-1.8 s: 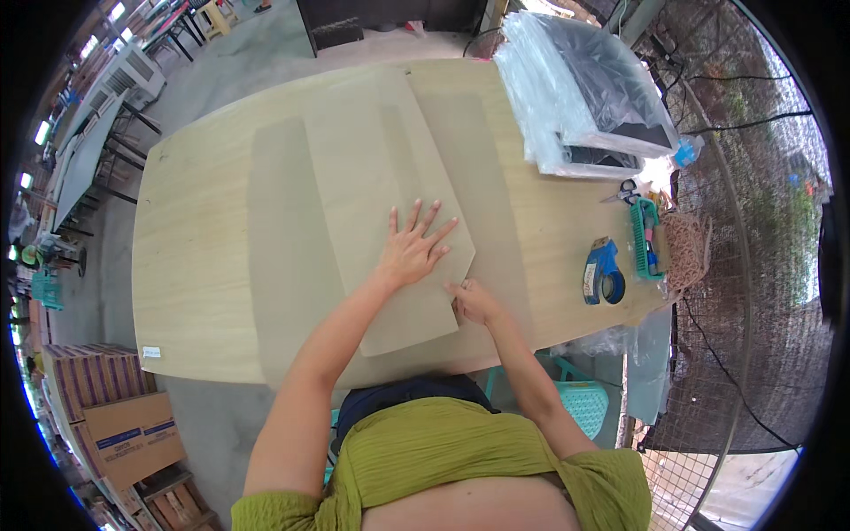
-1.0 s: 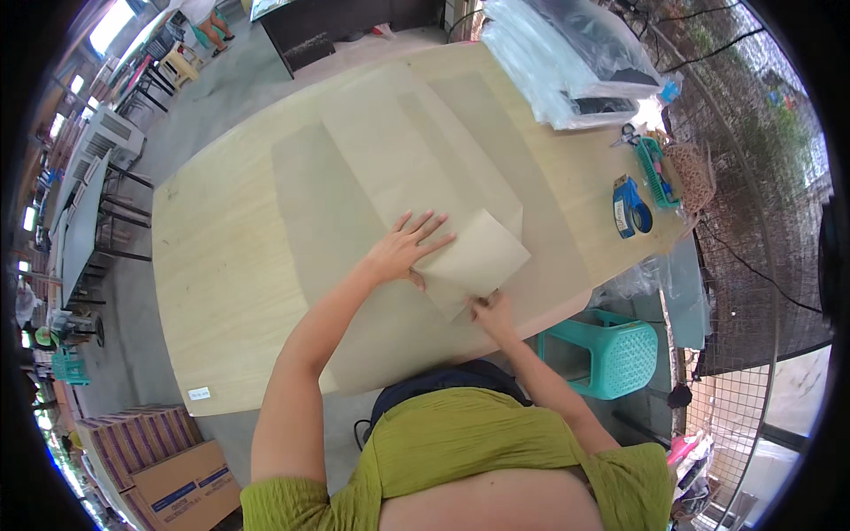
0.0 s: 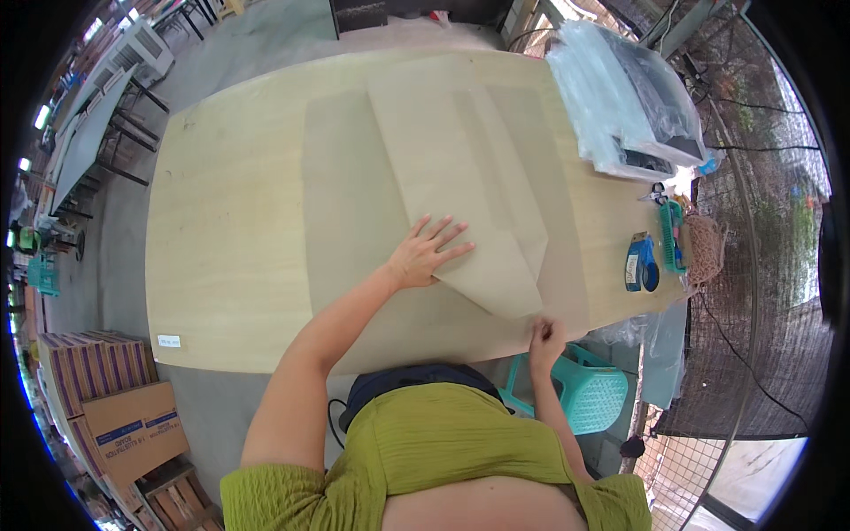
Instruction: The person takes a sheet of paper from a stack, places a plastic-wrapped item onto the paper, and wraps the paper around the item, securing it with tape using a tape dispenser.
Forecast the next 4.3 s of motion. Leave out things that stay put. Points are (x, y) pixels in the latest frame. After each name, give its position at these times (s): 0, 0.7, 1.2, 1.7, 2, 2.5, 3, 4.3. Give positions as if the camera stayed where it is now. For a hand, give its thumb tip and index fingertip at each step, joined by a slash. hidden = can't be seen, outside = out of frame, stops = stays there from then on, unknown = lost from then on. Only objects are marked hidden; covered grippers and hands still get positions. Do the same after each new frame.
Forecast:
left hand: (436, 279)/(475, 245) (446, 268)/(476, 242) (459, 265)/(482, 247) (448, 263)/(477, 243) (453, 262)/(482, 243) (450, 241)/(409, 214) (483, 268)/(471, 208) (476, 274)/(477, 216)
right hand: (528, 323)/(533, 319) (474, 329)/(503, 289) (463, 265)/(459, 271) (499, 276)/(497, 291) (603, 290)/(597, 283) (529, 196)/(516, 198) (503, 247)/(498, 195) (520, 251)/(529, 204)

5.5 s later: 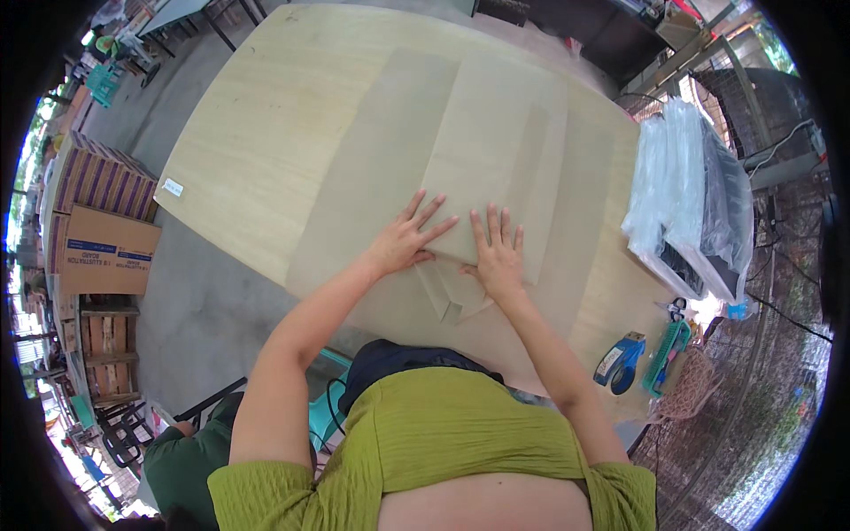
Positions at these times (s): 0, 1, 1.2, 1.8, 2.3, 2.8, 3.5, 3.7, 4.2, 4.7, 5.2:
left hand: (430, 259)/(458, 217) (429, 259)/(464, 225) (425, 316)/(451, 276) (427, 306)/(445, 265) (426, 305)/(446, 264) (429, 283)/(445, 263) (447, 266)/(434, 266) (447, 270)/(444, 258) (407, 247)/(441, 219) (444, 238)/(451, 220) (461, 254)/(458, 247)

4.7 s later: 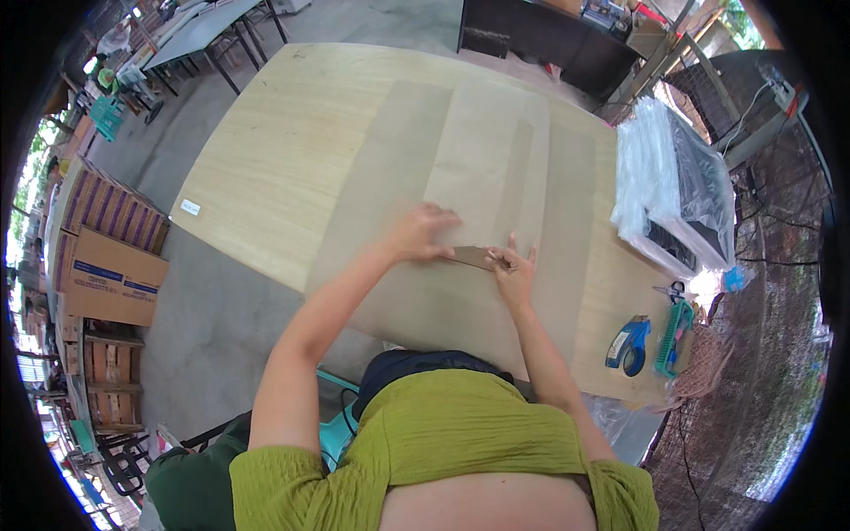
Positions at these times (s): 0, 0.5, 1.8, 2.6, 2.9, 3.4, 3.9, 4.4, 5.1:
brown paper-wrapped package: (487, 173) (491, 173) (488, 166) (478, 181) (467, 191) (472, 192) (466, 187) stops
blue tape dispenser: (628, 345) (628, 345) (628, 345) (628, 345) (628, 345) (639, 344) (451, 229) (410, 218) (470, 251)
left hand: (451, 237)/(456, 219) (467, 252)/(464, 246) (457, 244)/(448, 241) (426, 238)/(389, 215) (406, 237)/(375, 212) (410, 233)/(372, 210) (406, 232)/(371, 218) stops
right hand: (488, 258)/(489, 250) (516, 277)/(508, 247) (484, 245)/(494, 243) (463, 259)/(522, 228) (536, 285)/(567, 266) (625, 344)/(650, 325) (468, 242)/(460, 192) (413, 214)/(401, 191) (471, 257)/(459, 235)

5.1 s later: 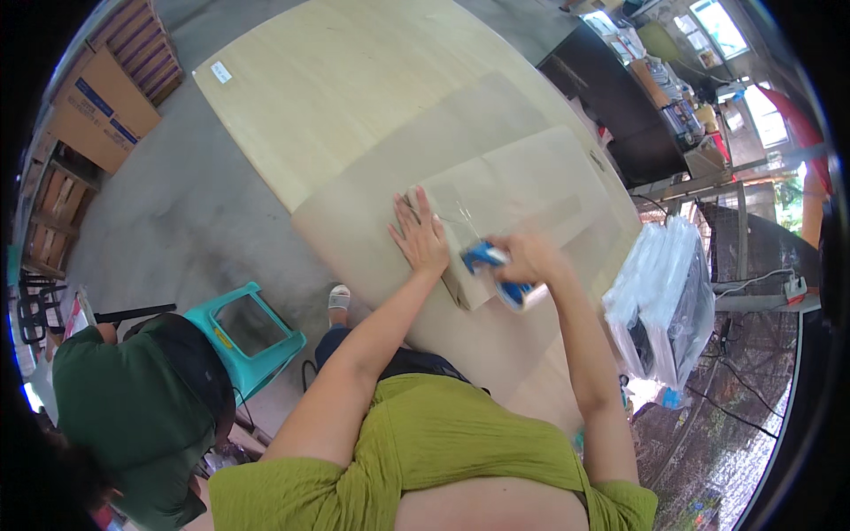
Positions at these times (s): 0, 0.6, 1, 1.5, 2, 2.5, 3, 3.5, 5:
brown paper-wrapped package: (511, 210) (515, 210) (507, 209) (515, 208) (509, 209) (516, 207) (511, 209) (488, 220) (503, 217)
blue tape dispenser: (501, 272) (511, 276) (520, 256) (464, 158) (547, 322) (566, 375) stops
left hand: (436, 218)/(417, 188) (456, 221)/(464, 196) (458, 222)/(466, 198) (399, 153)/(403, 161) (428, 161)/(431, 177) (446, 155)/(444, 156) (510, 257)/(514, 243) (499, 157)/(483, 148) (487, 287)/(479, 269)
right hand: (497, 277)/(493, 249) (503, 288)/(508, 280) (526, 278)/(532, 234) (454, 185)/(478, 146) (525, 344)/(551, 320) (539, 286)/(549, 287) (532, 265)/(526, 258) (535, 300)/(523, 289) (506, 300)/(527, 252)

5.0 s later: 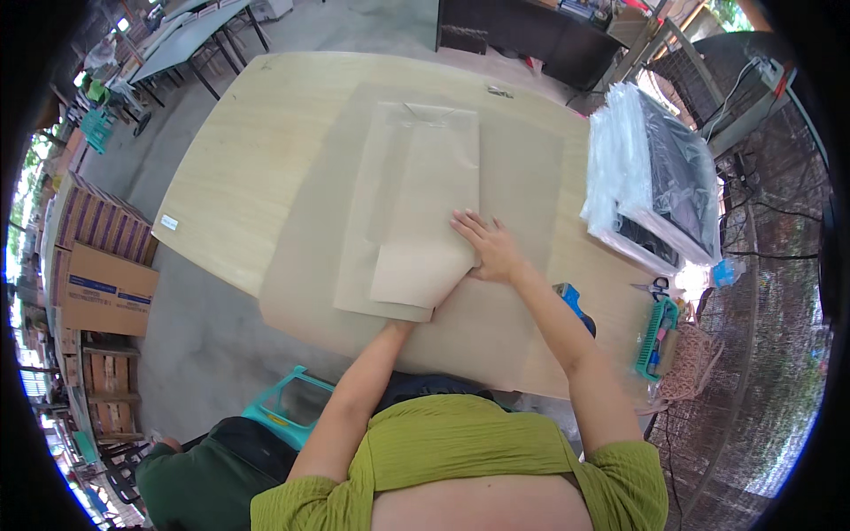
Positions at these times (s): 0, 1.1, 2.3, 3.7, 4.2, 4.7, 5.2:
left hand: (440, 274)/(430, 262) (448, 269)/(478, 253) (449, 263)/(476, 251) (449, 257)/(473, 251) (448, 264)/(477, 252) (360, 269)/(399, 251) (371, 265)/(400, 250)
right hand: (466, 276)/(453, 222) (409, 315)/(426, 291) (463, 269)/(459, 273) (398, 334)/(399, 321) (360, 339)/(372, 313) (385, 299)/(405, 292) (395, 289)/(419, 280)

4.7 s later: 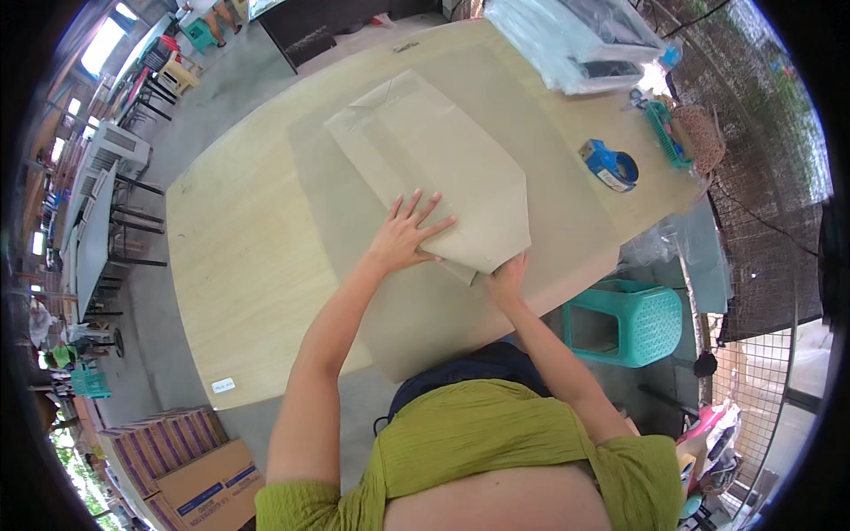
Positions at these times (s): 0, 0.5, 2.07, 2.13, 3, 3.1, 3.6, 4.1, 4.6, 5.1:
left hand: (436, 262)/(459, 217) (440, 250)/(458, 216) (446, 239)/(459, 204) (448, 237)/(461, 204) (445, 231)/(452, 202) (447, 231)/(458, 202) (433, 241)/(407, 213) (386, 234)/(388, 229) (486, 229)/(450, 185) (493, 254)/(458, 194)
right hand: (474, 267)/(484, 248) (471, 254)/(482, 231) (490, 292)/(509, 245) (495, 291)/(514, 246) (479, 229)/(478, 244) (501, 238)/(501, 252) (596, 168)/(581, 166) (495, 164)/(487, 172) (487, 214)/(467, 168) (510, 237)/(481, 191)

